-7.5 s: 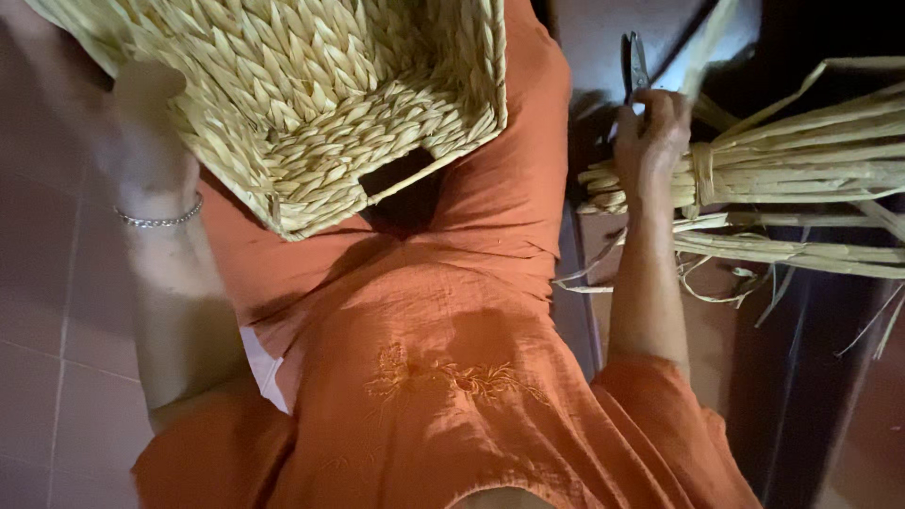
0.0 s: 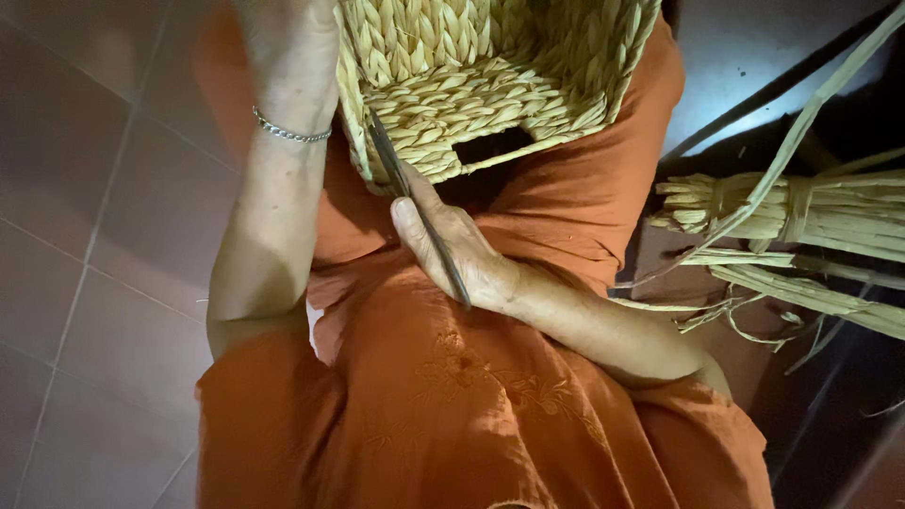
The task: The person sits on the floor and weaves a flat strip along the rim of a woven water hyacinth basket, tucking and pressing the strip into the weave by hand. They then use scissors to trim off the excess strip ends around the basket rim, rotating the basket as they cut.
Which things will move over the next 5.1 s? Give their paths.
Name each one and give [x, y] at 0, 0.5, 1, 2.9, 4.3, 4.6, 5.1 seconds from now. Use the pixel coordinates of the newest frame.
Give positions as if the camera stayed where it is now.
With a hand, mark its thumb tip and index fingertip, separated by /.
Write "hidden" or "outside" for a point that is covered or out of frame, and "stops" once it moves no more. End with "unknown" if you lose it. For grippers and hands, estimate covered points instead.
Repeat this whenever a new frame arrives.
woven water hyacinth basket: hidden hidden [475, 65] hidden [455, 2] [453, 3] outside
black metal scissors: [410, 198] [408, 202] [453, 185] [568, 121] [588, 109] [581, 111] [552, 75]
right hand: [397, 205]/[395, 151] [392, 208]/[397, 161] [447, 191]/[429, 166] [564, 149]/[581, 82] [577, 147]/[603, 84] [568, 150]/[596, 85] [550, 117]/[568, 40]

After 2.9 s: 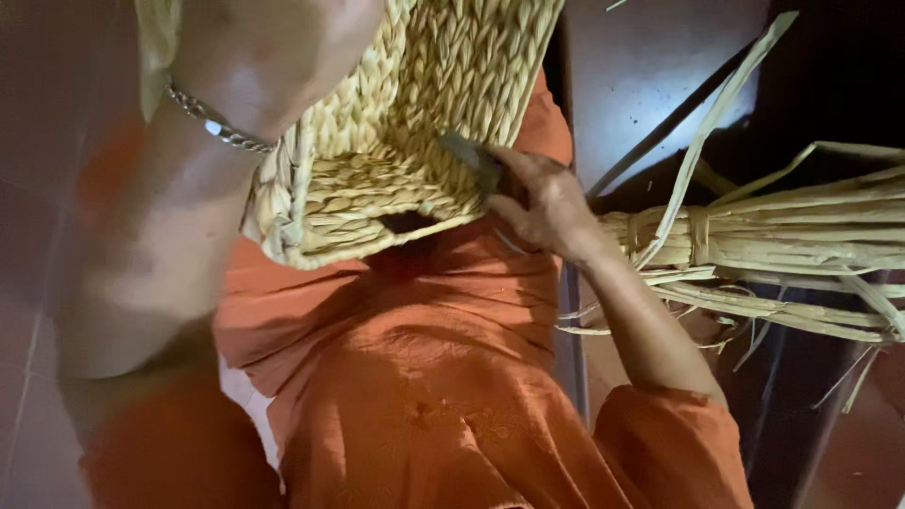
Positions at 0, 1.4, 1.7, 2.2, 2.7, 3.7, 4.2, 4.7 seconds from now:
woven water hyacinth basket: hidden [376, 81] [373, 85] [364, 84] [365, 85] [364, 88] [372, 100] [398, 105]
black metal scissors: [489, 175] [508, 159] [504, 160] [473, 133] [466, 131] [463, 133] [481, 149] [474, 162]
right hand: [490, 199]/[494, 141] [505, 191]/[517, 137] [498, 194]/[513, 136] [477, 168]/[481, 104] [496, 157]/[490, 131] [478, 160]/[474, 109] [480, 189]/[484, 123] [484, 199]/[491, 149]

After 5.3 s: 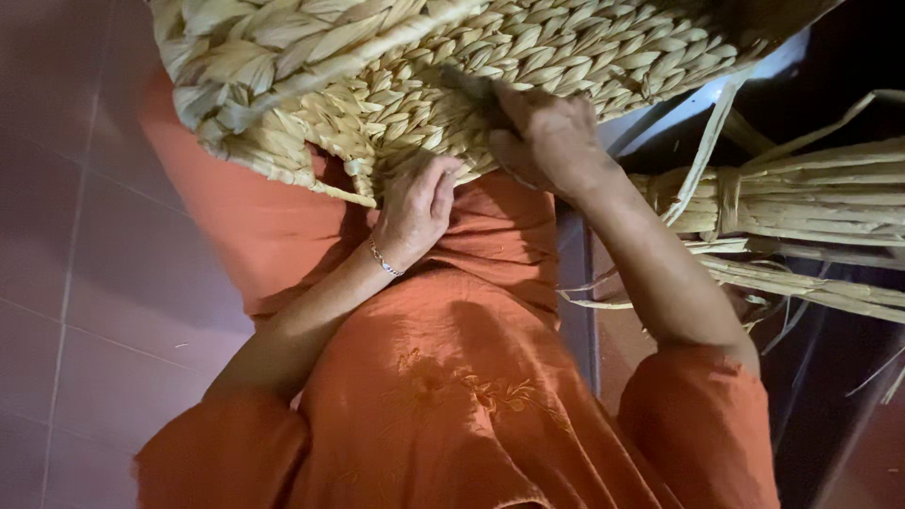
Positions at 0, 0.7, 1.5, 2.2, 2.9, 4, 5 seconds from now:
woven water hyacinth basket: [410, 64] [391, 53] [391, 52] [397, 76] [426, 84] [428, 90] [431, 83]
black metal scissors: [492, 102] [509, 118] [482, 114] [481, 118] [396, 189] [394, 190] [477, 148]
left hand: [451, 175]/[453, 166] [411, 98]/[410, 83] [415, 100]/[418, 73] [308, 161]/[284, 84] [259, 83]/[253, 18] [260, 87]/[256, 21] [283, 82]/[274, 31]
right hand: [496, 132]/[499, 75] [516, 156]/[517, 82] [533, 131]/[496, 111] [477, 162]/[493, 85] [384, 212]/[399, 165] [380, 217]/[399, 174] [472, 192]/[492, 120]

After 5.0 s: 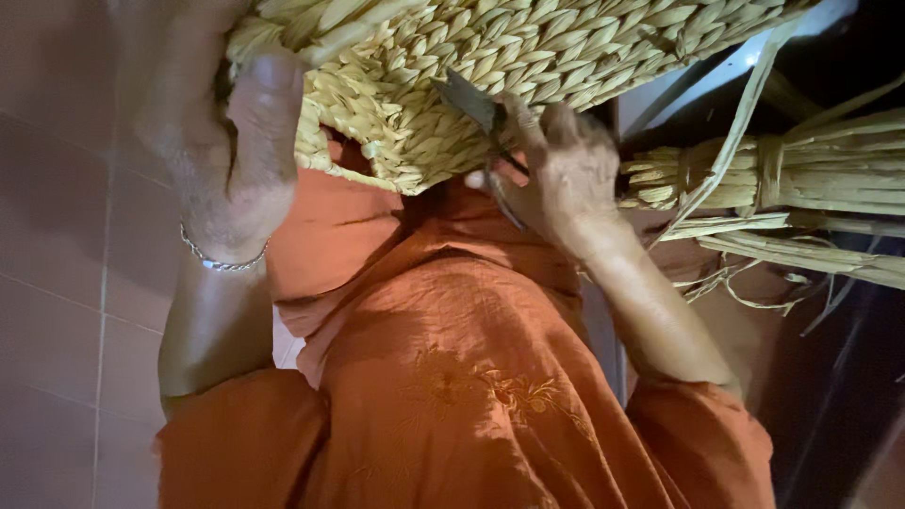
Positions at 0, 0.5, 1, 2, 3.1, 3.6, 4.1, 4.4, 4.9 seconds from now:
woven water hyacinth basket: [438, 49] [443, 46] [444, 41] [427, 44] [432, 43] [427, 44] [430, 33] [433, 35] [414, 46]
black metal scissors: [493, 124] [489, 130] [491, 119] [414, 113] [379, 135] [402, 134] [389, 140] [393, 137] [380, 141]
left hand: [275, 55]/outside [290, 72]/outside [302, 76]/outside [231, 93]/outside [239, 108]/[272, 9] [247, 105]/[277, 11] [260, 108]/[283, 9] [262, 112]/[288, 14] [237, 116]/[265, 9]
right hand: [489, 173]/[509, 94] [482, 160]/[512, 108] [514, 150]/[509, 87] [399, 136]/[425, 85] [343, 141]/[384, 139] [382, 120]/[376, 134] [351, 120]/[378, 133] [364, 123]/[379, 137] [357, 128]/[367, 143]

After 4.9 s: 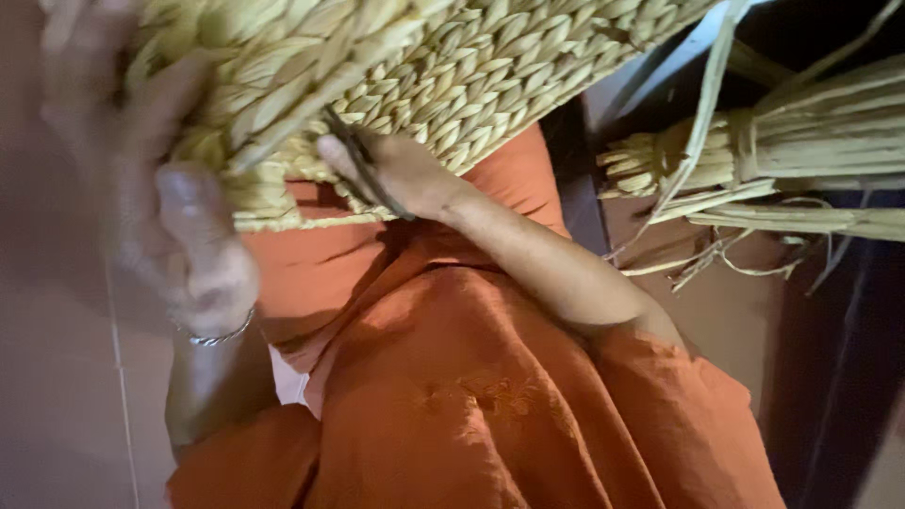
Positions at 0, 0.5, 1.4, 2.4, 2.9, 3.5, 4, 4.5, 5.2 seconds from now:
woven water hyacinth basket: [361, 71] [329, 74] [301, 48] [301, 35] [319, 27] [325, 28] [310, 25] [300, 31] [298, 31]
black metal scissors: [356, 156] [344, 149] [577, 126] [571, 132] [581, 127] [577, 118] [577, 122] [561, 154] [523, 149]
left hand: [191, 171]/[206, 57] [145, 185]/[145, 75] [103, 138]/[91, 94] [591, 40]/[569, 43] [592, 48]/[573, 51] [588, 50]/[569, 54] [495, 3]/outside [532, 55]/[529, 53] [508, 59]/[505, 55]
right hand: [330, 148]/[345, 158] [316, 144]/[339, 175] [642, 114]/[544, 95] [619, 124]/[538, 105] [620, 116]/[543, 112] [626, 110]/[541, 109] [621, 115]/[544, 112] [610, 136]/[521, 151] [576, 118]/[485, 151]

